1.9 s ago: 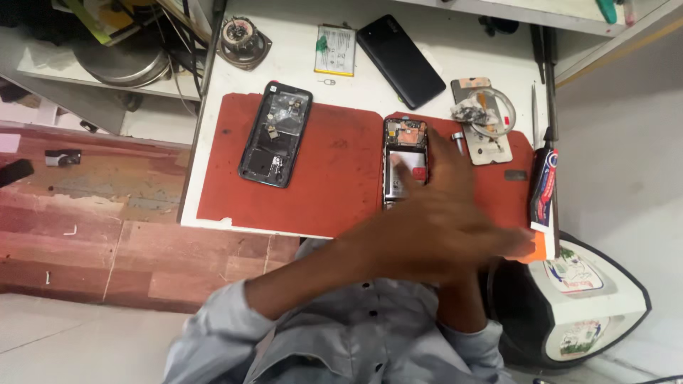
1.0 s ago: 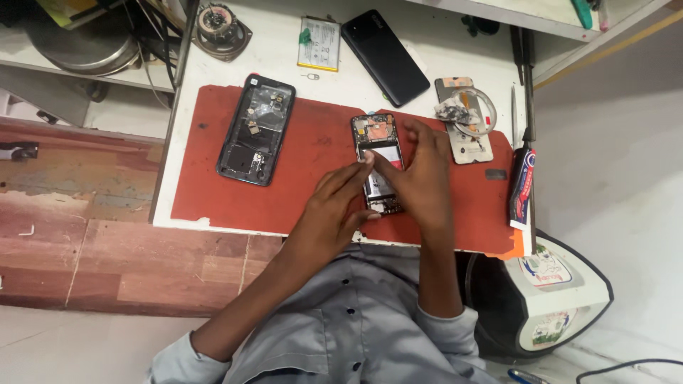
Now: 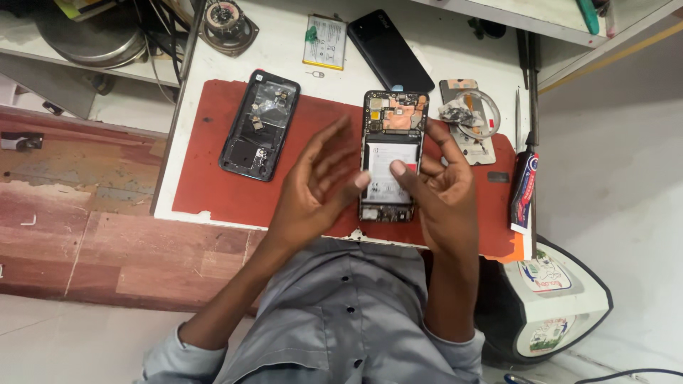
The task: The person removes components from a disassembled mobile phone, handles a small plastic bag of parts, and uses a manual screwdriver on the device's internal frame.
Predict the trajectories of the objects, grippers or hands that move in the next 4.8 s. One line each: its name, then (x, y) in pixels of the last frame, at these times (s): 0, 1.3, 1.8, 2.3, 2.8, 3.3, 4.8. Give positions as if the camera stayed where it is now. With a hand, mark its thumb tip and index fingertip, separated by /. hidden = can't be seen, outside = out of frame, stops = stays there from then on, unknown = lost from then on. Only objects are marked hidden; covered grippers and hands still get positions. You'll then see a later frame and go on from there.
opened phone with exposed battery and board: (392, 157) (371, 203) (372, 200) (371, 201) (365, 195) (368, 190) (371, 192)
left hand: (363, 184)/(345, 127) (371, 195)/(387, 157) (376, 198)/(393, 168) (374, 199)/(391, 165) (371, 193)/(386, 160) (384, 197)/(391, 141) (386, 201)/(389, 149)
right hand: (395, 167)/(419, 121) (423, 171)/(421, 147) (424, 162)/(427, 148) (422, 160)/(423, 149) (421, 165)/(409, 146) (420, 161)/(411, 144) (420, 160)/(414, 155)

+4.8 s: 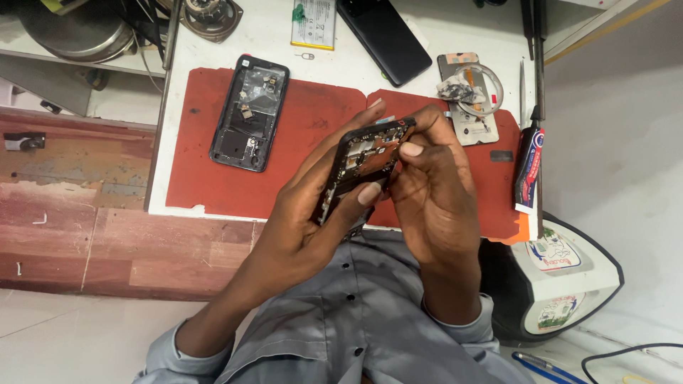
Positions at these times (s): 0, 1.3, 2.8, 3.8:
opened phone with exposed battery and board: (361, 179) (357, 179) (364, 196) (366, 186)
left hand: (375, 189)/(377, 131) (370, 185)/(380, 139) (370, 202)/(389, 155) (382, 207)/(395, 158)
right hand: (413, 142)/(407, 137) (411, 146)/(398, 130) (418, 160)/(421, 145) (422, 157)/(416, 142)

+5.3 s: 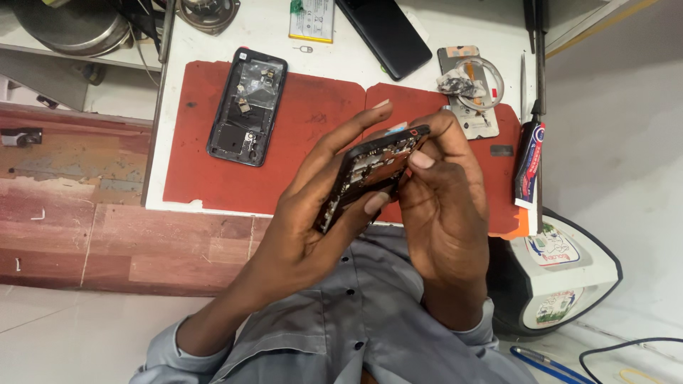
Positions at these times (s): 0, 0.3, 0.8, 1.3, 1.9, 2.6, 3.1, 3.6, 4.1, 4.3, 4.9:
opened phone with exposed battery and board: (365, 179) (368, 178) (367, 193) (365, 182) (357, 142) (362, 150) (364, 153) (362, 154) (357, 154) (352, 147) (353, 128)
left hand: (382, 200)/(392, 156) (380, 199)/(392, 150) (376, 190)/(385, 134) (385, 191)/(378, 115) (369, 188)/(359, 83) (385, 213)/(369, 93) (383, 218)/(380, 104) (381, 217)/(384, 100) (381, 217)/(373, 91) (389, 208)/(364, 86) (364, 164)/(316, 93)
right hand: (424, 156)/(416, 135) (424, 156)/(416, 145) (411, 143)/(416, 142) (405, 140)/(409, 134) (376, 187)/(375, 148) (385, 195)/(388, 159) (385, 195)/(393, 171) (384, 194)/(388, 173) (380, 196)/(384, 171) (394, 182)/(384, 157) (355, 171)/(371, 126)

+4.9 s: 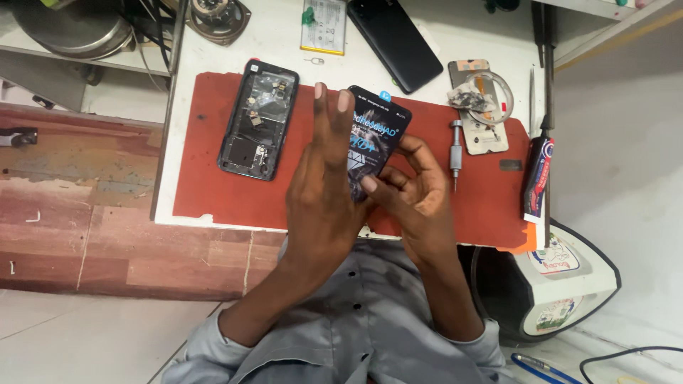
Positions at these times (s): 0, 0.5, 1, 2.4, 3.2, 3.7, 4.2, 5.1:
opened phone with exposed battery and board: (368, 144) (337, 118) (344, 122) (365, 138) (359, 140) stops
black phone back housing: (258, 121) (258, 121) (258, 121) (254, 113) (255, 110) (252, 112) (250, 107) (250, 107)
small clear plastic parts bag: (269, 96) (269, 96) (269, 96) (269, 96) (269, 96) (313, 73) (348, 128) (350, 135)
left hand: (376, 178)/(336, 113) (334, 158)/(312, 94) (371, 167)/(338, 75) (257, 148)/(237, 129) (255, 141)/(233, 117) (259, 138)/(232, 112) (317, 122)/(341, 116) (343, 122)/(343, 118)
right hand: (367, 184)/(384, 140) (338, 172)/(361, 121) (407, 143)/(384, 119) (378, 163)/(394, 130) (354, 132)/(370, 112) (340, 79)/(335, 69) (371, 160)/(368, 144) (358, 131)/(363, 128)

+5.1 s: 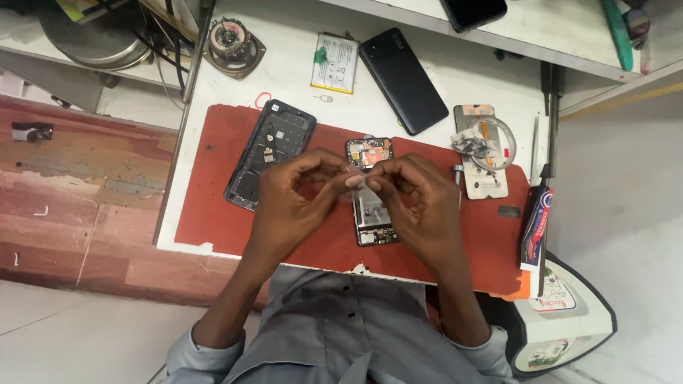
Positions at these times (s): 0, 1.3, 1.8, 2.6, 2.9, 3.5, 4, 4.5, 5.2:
small clear plastic parts bag: (361, 183) (343, 204) (351, 195) (341, 155) (351, 156) (353, 165) (336, 169) (319, 163) (318, 160)
small black camera module: hidden hidden hidden (325, 148) (339, 153) (340, 168) (341, 182) (326, 172) (325, 170)
left hand: (355, 174)/(355, 167) (328, 183)/(342, 176) (335, 193)/(350, 190) (315, 176)/(302, 118) (335, 180)/(324, 124) (325, 172)/(326, 149) (325, 175)/(322, 161) (307, 171)/(303, 150) (307, 168)/(298, 137)
right hand: (369, 179)/(374, 175) (368, 192)/(369, 193) (366, 189)/(367, 187) (376, 178)/(380, 163) (375, 184)/(385, 165) (369, 190)/(375, 175) (376, 190)/(377, 179) (384, 171)/(386, 161) (394, 171)/(387, 161)

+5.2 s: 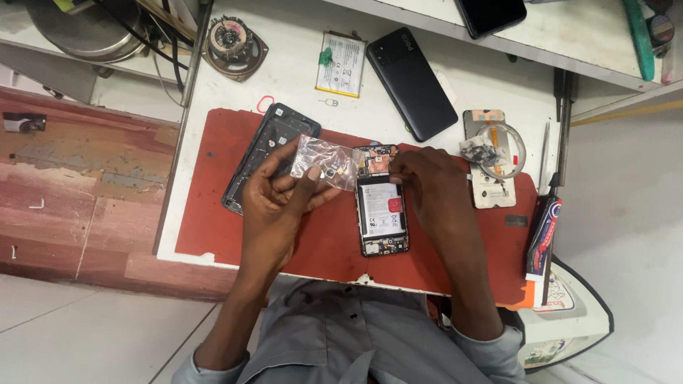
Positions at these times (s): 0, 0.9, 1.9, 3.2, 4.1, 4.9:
small clear plastic parts bag: (324, 163) (378, 187) (326, 207) (333, 212) stops
small black camera module: (331, 173) hidden (386, 216) hidden hidden hidden
left hand: (313, 172)/(303, 138) (367, 194)/(364, 149) (320, 202)/(328, 168) (337, 164)/(341, 154) (343, 167)/(351, 153) (341, 167)/(346, 152)
right hand: (403, 175)/(396, 165) (412, 189)/(399, 172) (403, 225)/(408, 212) (365, 161)/(363, 146) (367, 161)/(365, 146) (373, 179)/(356, 156)

